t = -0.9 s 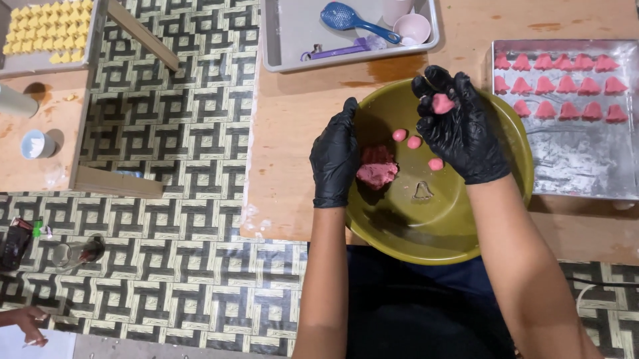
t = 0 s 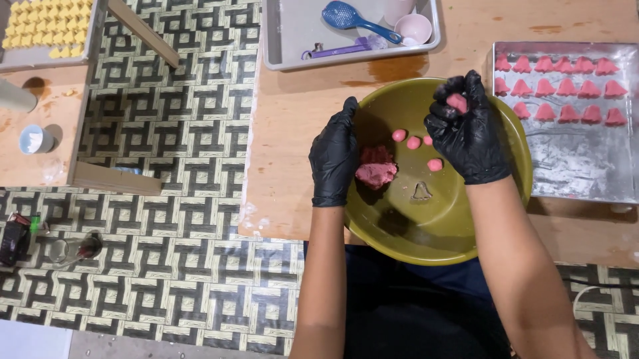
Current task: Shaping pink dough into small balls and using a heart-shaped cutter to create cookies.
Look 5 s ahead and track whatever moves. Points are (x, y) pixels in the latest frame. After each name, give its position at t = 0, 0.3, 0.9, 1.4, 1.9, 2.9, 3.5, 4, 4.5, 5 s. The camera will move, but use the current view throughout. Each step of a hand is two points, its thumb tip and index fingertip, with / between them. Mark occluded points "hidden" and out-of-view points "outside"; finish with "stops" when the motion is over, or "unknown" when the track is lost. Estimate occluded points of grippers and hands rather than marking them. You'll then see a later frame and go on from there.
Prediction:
small pink dough ball: (456, 103) (458, 102) (463, 100) (457, 102) (451, 103) (465, 104) (417, 108) (436, 99) (455, 91) hidden
right hand: (473, 73)/(460, 87) (482, 78)/(475, 119) (465, 74)/(466, 94) (492, 77)/(479, 116) (436, 120)/(439, 84) (485, 77)/(470, 88) (421, 94)/(415, 106) (464, 80)/(467, 118) (481, 71)/(446, 70) (472, 75)/(470, 110)

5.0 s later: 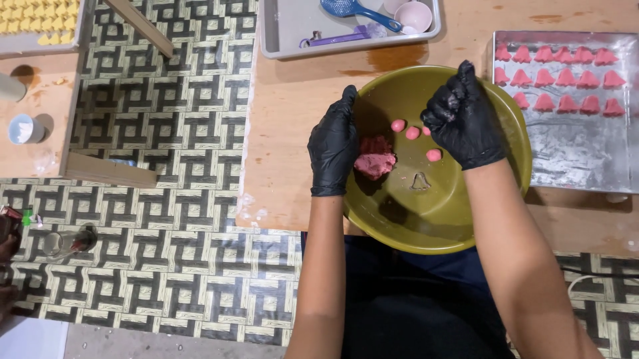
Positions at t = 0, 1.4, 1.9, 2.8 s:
right hand: (471, 65)/(468, 100) (485, 54)/(464, 59) (485, 54)/(470, 80) (494, 55)/(488, 91)

